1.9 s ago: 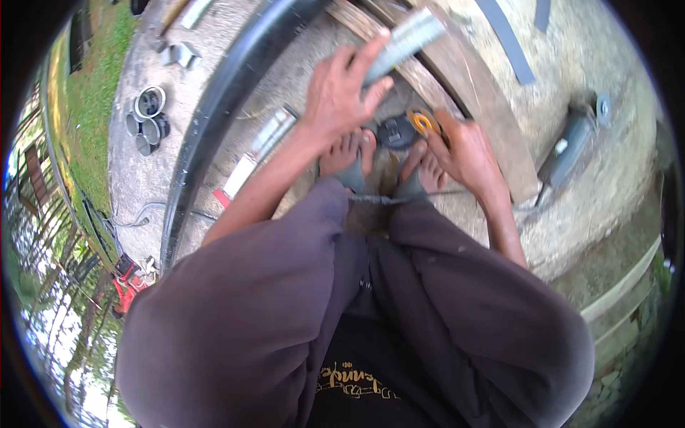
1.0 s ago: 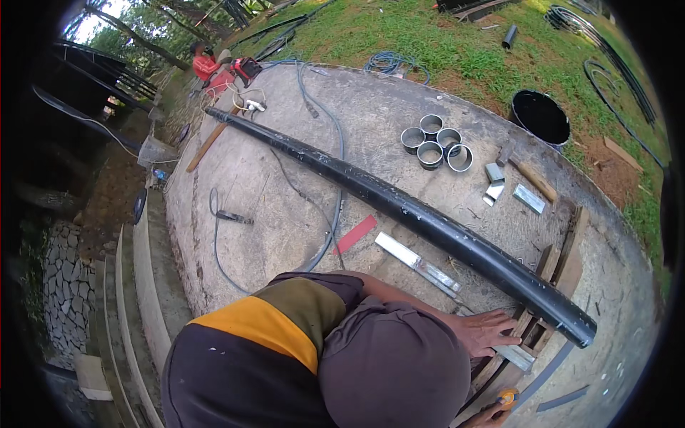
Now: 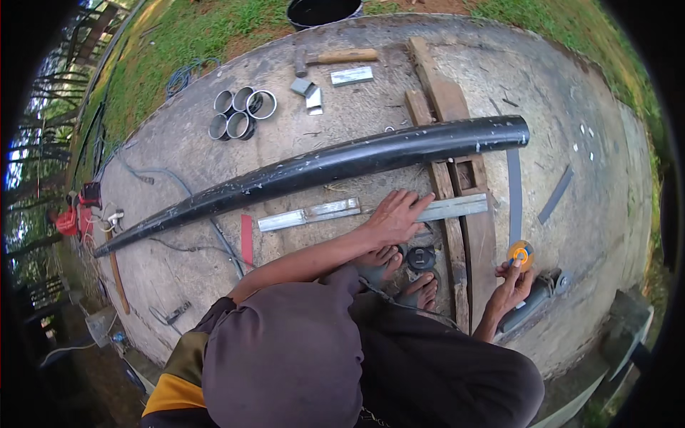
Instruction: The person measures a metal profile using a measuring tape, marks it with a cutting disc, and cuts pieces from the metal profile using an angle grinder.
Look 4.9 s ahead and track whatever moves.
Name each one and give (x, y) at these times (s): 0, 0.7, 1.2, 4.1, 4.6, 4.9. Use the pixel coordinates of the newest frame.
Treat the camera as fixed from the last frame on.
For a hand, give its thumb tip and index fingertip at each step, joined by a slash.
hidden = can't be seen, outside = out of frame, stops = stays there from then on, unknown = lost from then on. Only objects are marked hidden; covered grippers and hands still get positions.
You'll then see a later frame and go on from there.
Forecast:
long galvanized metal profile: (443, 210) (455, 210) (467, 211) stops
small yellow-labeled cutting disc: (520, 256) (499, 262) (498, 262) hidden (508, 257) (508, 257)
corded angle grinder: (534, 301) (534, 301) (534, 301) (541, 270) (529, 280) (528, 281)
left hand: (421, 228)/(431, 195) (438, 225)/(451, 196) (449, 223)/(462, 195) (477, 329)/(489, 313) (477, 324)/(479, 317) (474, 317)/(482, 296)
right hand: (521, 261)/(514, 263) (496, 265)/(496, 268) (496, 266)/(499, 270) (559, 276)/(534, 236) (551, 297)/(530, 256) (551, 299)/(531, 261)

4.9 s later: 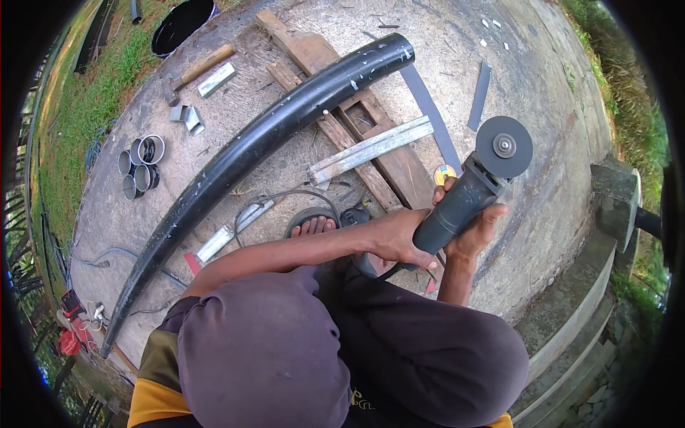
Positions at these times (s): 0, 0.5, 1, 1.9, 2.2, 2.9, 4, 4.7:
corded angle grinder: (467, 195) (507, 173) (477, 162) (477, 168) (475, 169) stops
left hand: (429, 255)/(430, 228) (356, 173)/(346, 145) (357, 173)/(353, 139) stops
right hand: (508, 203)/(465, 170) (490, 173)/(508, 130) (460, 165)/(474, 124) (461, 169)/(471, 128) (460, 169)/(472, 128) (459, 171)/(470, 131) (458, 168)/(471, 127) (457, 172)/(469, 134)

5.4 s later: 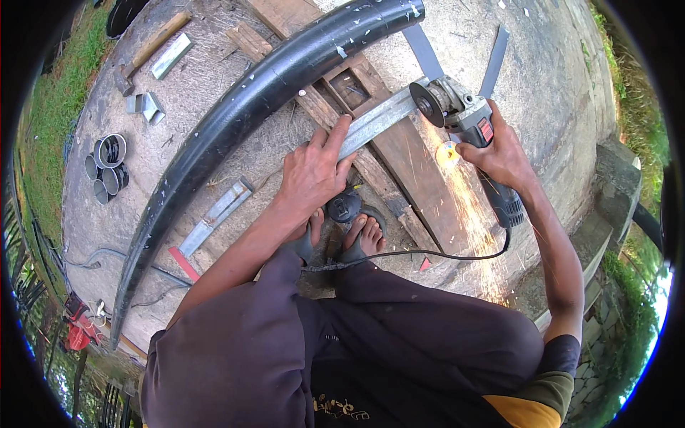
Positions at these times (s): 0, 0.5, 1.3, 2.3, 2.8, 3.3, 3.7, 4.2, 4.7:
corded angle grinder: (482, 146) (481, 146) (479, 144) (478, 147) (488, 175) (486, 163) (485, 158) (483, 155) (487, 168)
left hand: (349, 157)/(344, 116) (351, 157)/(344, 115) (351, 157)/(345, 116) (351, 157)/(345, 116) (354, 154)/(346, 120) (336, 151)/(336, 142) (337, 149)/(337, 146) (337, 150)/(338, 147) (349, 156)/(332, 138)
right hand: (463, 147)/(486, 98) (463, 146)/(487, 97) (461, 144)/(484, 98) (461, 146)/(483, 100) (473, 176)/(492, 127) (466, 168)/(493, 119) (464, 162)/(494, 112) (465, 156)/(491, 105) (471, 168)/(492, 116)

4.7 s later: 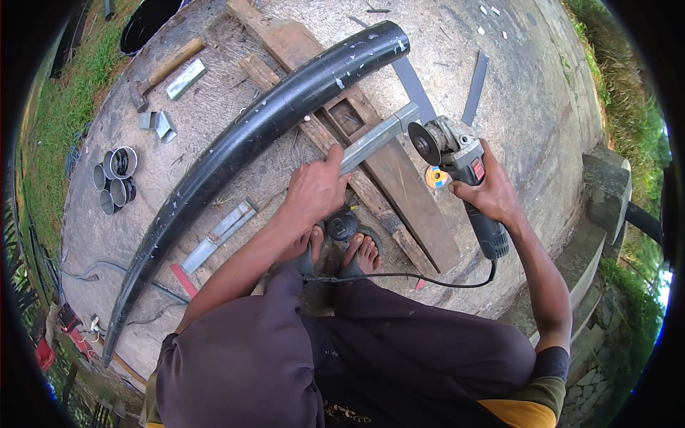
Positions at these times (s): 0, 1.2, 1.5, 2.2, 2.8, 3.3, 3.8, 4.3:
corded angle grinder: (472, 183) (462, 172) (463, 174) (479, 184) (469, 187) stops
left hand: (346, 179)/(331, 163) (352, 177)/(326, 171) (352, 177)/(325, 171) (327, 171)/(322, 155) (334, 181)/(349, 142) (352, 185)/(350, 143) stops
right hand: (457, 183)/(474, 136) (448, 176)/(463, 129) (448, 177)/(461, 131) (460, 187)/(480, 141) (454, 190)/(474, 145) (452, 195)/(468, 151) stops

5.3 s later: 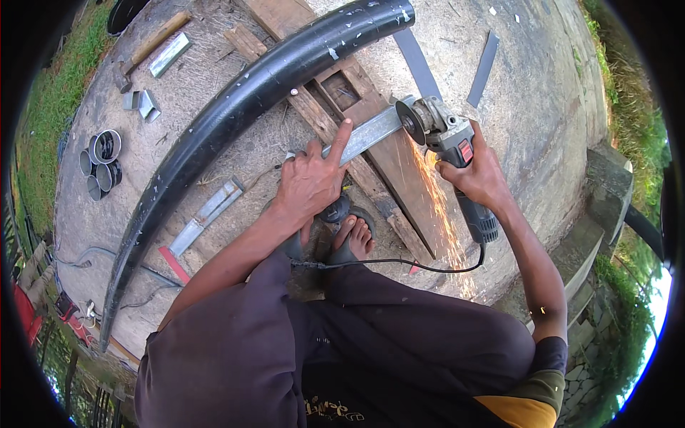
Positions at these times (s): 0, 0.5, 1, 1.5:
right hand: (442, 166)/(470, 119) (434, 153)/(463, 108) (445, 167)/(471, 119) (448, 180)/(469, 134)

